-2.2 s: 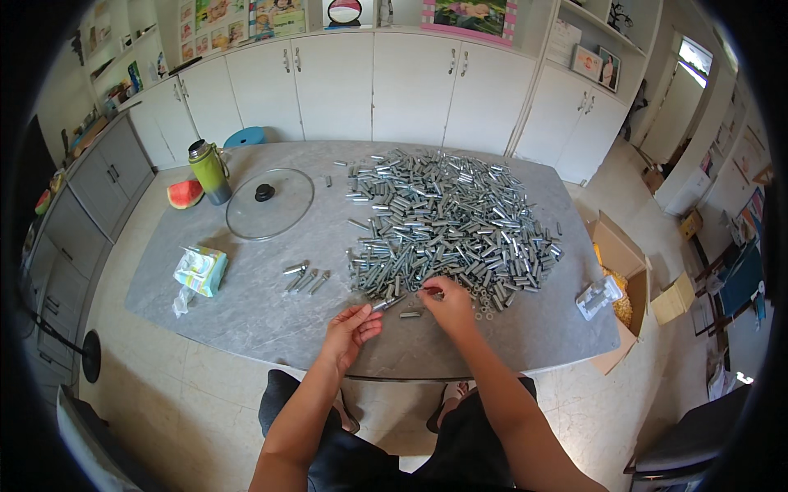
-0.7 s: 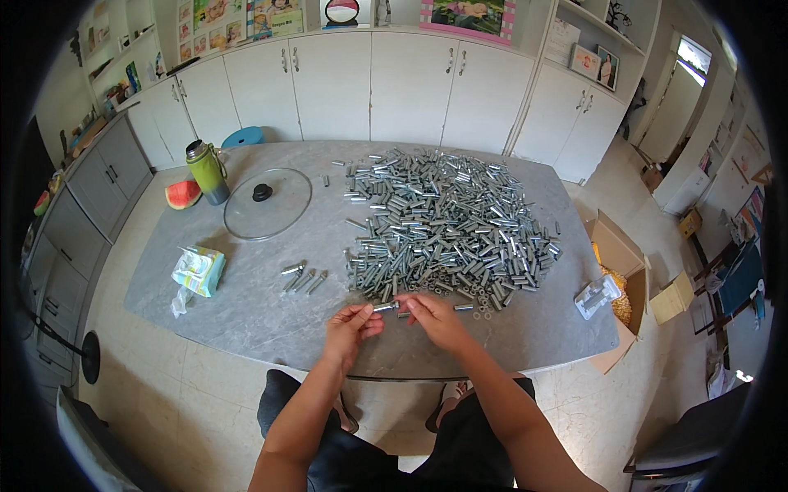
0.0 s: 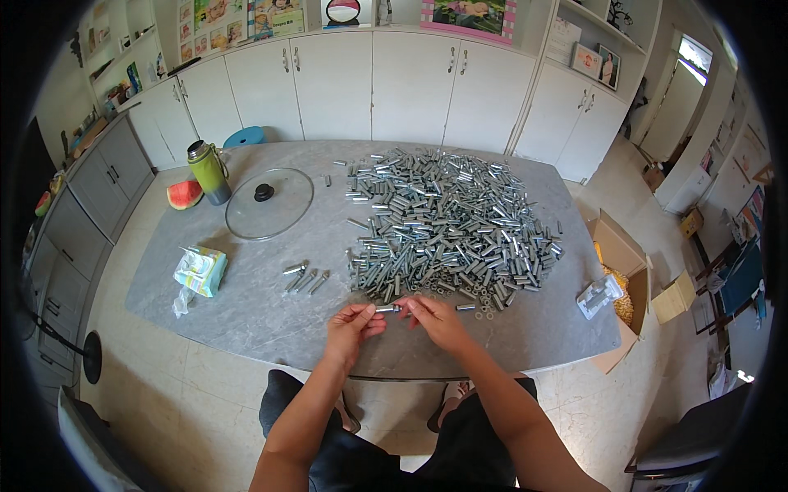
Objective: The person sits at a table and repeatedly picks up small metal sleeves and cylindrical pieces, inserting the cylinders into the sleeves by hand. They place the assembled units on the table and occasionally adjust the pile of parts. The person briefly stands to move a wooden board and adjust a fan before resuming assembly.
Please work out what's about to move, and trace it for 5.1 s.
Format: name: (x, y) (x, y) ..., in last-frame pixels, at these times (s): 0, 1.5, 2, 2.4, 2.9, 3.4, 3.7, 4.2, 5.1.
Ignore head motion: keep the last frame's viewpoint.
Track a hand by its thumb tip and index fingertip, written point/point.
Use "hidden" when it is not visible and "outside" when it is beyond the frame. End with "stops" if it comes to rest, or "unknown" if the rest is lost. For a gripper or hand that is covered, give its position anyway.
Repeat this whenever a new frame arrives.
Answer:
metal bolt with sleeve: (385, 309) (320, 279) stops
silver metal sleeve: hidden (411, 311) (421, 292) (403, 311) (387, 305) (389, 307) (391, 310) (391, 301) (392, 311)
left hand: (369, 305)/(371, 307) (389, 315)/(385, 308) (386, 315)/(384, 311) (387, 313)/(391, 309) (375, 307)/(377, 304) (377, 309)/(380, 307) (381, 310)/(383, 311) (378, 308)/(382, 303) (379, 315)/(383, 312)
right hand: (413, 299)/(402, 313) (416, 314)/(416, 302) (419, 298)/(422, 282) (400, 314)/(398, 305) (427, 300)/(431, 293) (412, 299)/(413, 294) (409, 305)/(407, 299) stops

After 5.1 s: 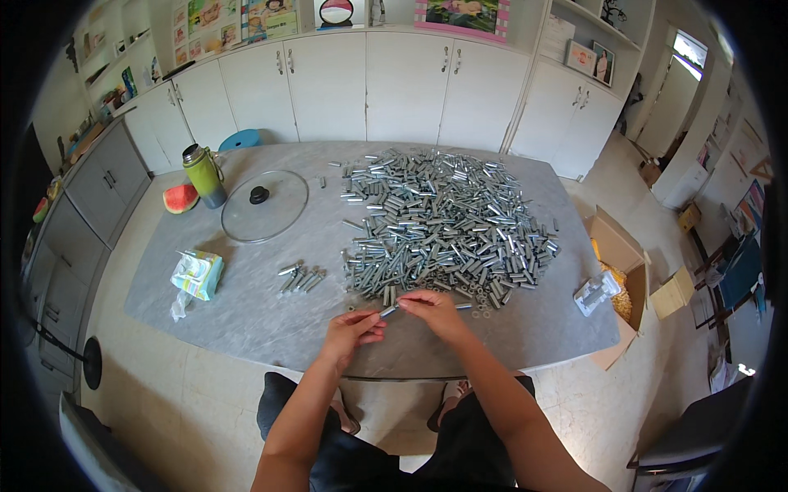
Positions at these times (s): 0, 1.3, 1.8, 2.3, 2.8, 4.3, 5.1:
steel bolt: (385, 312) (389, 310) (399, 316) (393, 319) (385, 309) (316, 279) (312, 280)
silver metal sleeve: (388, 311) (391, 309) (399, 316) (394, 319) (386, 307) (317, 279) (312, 280)
left hand: (376, 315)/(380, 313) (378, 314)/(381, 311) (385, 317)/(389, 317) (381, 319)/(386, 320) (374, 309)/(379, 310) (317, 293)/(314, 280) (351, 296)/(344, 290)
right hand: (404, 304)/(401, 299) (465, 288)/(470, 281) (417, 316)/(416, 304) (412, 321)/(413, 311) (417, 308)/(410, 311) (440, 297)/(436, 290) (424, 301)/(430, 280)

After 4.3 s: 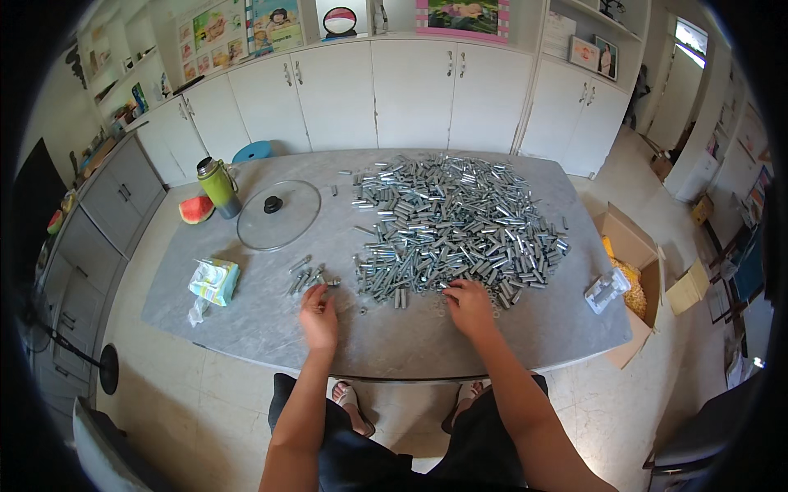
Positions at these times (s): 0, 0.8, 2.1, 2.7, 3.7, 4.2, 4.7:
steel bolt: hidden (365, 294) (404, 315) (402, 318) (387, 321) (386, 325) (396, 326)
silver metal sleeve: hidden (436, 291) (422, 299) (410, 314) (388, 319) (387, 323) (398, 324)
left hand: (331, 298)/(327, 286) (363, 299)/(357, 295) (393, 323)/(393, 317) (397, 320)/(401, 310) (379, 327)/(381, 321) (379, 331)/(382, 325) (389, 331)/(394, 327)
right hand: (450, 299)/(447, 292) (435, 303)/(440, 282) (426, 303)/(424, 290) (408, 320)/(407, 310) (442, 312)/(448, 305) (414, 314)/(419, 308) (411, 315)/(409, 309)

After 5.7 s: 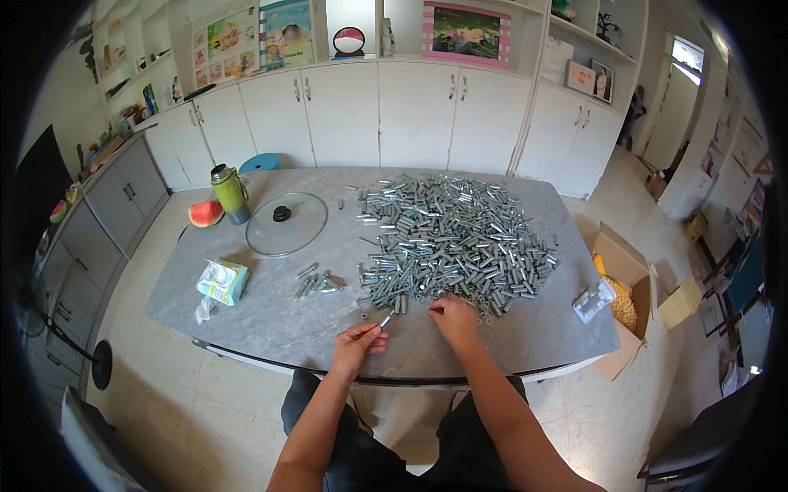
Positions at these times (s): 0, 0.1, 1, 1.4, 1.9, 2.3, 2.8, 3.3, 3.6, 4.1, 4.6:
steel bolt: (384, 322) (385, 322) (391, 327) (389, 325) (388, 325) (393, 328) (387, 323) (385, 322) (386, 322) (393, 328) (347, 310)
silver metal sleeve: (385, 321) (385, 322) (392, 326) (389, 325) (388, 325) (394, 327) (387, 323) (385, 322) (386, 322) (394, 328) (348, 308)
left hand: (376, 329)/(380, 324) (377, 329)/(380, 325) (383, 333)/(387, 329) (380, 333)/(384, 327) (380, 332)/(384, 328) (383, 334)/(387, 331) (378, 329)/(383, 326) (375, 328)/(379, 325) (377, 328)/(381, 326) (384, 334)/(387, 329) (348, 318)/(346, 313)
right hand: (432, 312)/(436, 308) (431, 314)/(435, 310) (404, 321)/(405, 309) (435, 302)/(437, 294) (434, 307)/(441, 300) (407, 323)/(404, 315) (412, 315)/(404, 322) (411, 315)/(400, 312) (410, 316)/(400, 315) (403, 324)/(404, 323) (417, 308)/(410, 318)

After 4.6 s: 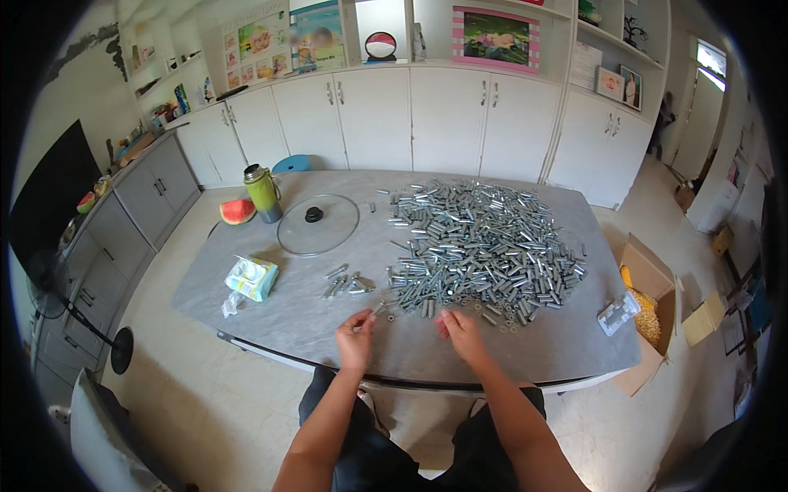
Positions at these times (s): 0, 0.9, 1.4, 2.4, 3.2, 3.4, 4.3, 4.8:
steel bolt: (374, 311) (361, 296) hidden hidden hidden hidden hidden hidden
silver metal sleeve: (376, 310) (363, 296) hidden hidden hidden hidden hidden hidden
left hand: (375, 319)/(373, 314) (373, 317)/(363, 301) (466, 325)/(454, 276) (540, 236)/(499, 191) (662, 193)/(635, 145) (716, 217)/(698, 171) (745, 247)/(735, 221) (747, 243)/(738, 226)
right hand: (443, 313)/(436, 323) (493, 313)/(494, 305) (501, 318)/(529, 290) (625, 260)/(631, 239) (733, 233)/(735, 217) unknown

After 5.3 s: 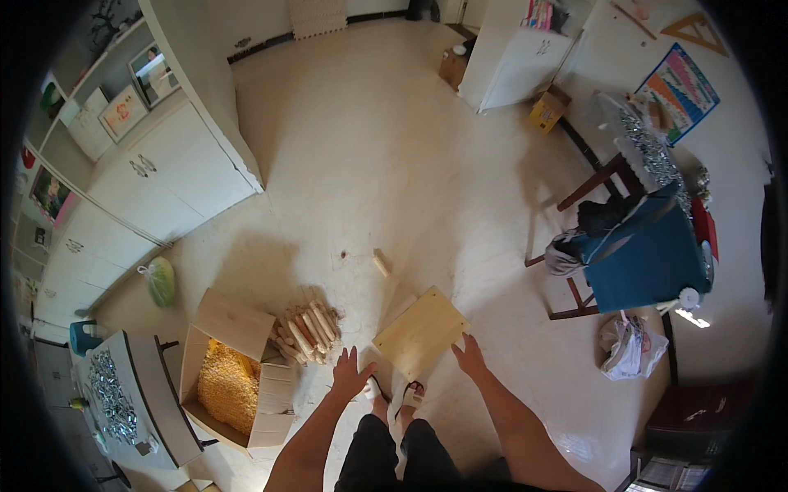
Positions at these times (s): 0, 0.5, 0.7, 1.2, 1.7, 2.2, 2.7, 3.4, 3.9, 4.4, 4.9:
small wooden stool: (422, 333) (425, 333) (423, 332) (345, 287) (197, 224) (117, 238) (84, 259) (65, 292) (57, 294) (78, 310) (102, 305)
left hand: (375, 366)/(351, 347) (406, 329)/(391, 320) (404, 323)/(391, 323) (315, 298)/(317, 317) (175, 239)/(194, 263) (106, 250)/(122, 270) (73, 267)/(89, 288) (61, 302)/(75, 316) (53, 303)/(66, 316) (71, 316)/(83, 330) (104, 313)/(110, 320)
right hand: (451, 346)/(464, 332) (453, 336)/(448, 342) (452, 333)/(447, 335) (376, 258)/(376, 258) (208, 181)/(210, 183) (113, 207)/(117, 213) (79, 236)/(86, 243) (51, 271)/(63, 281) (44, 271)/(55, 278) (70, 296)/(81, 298) (96, 292)/(100, 292)

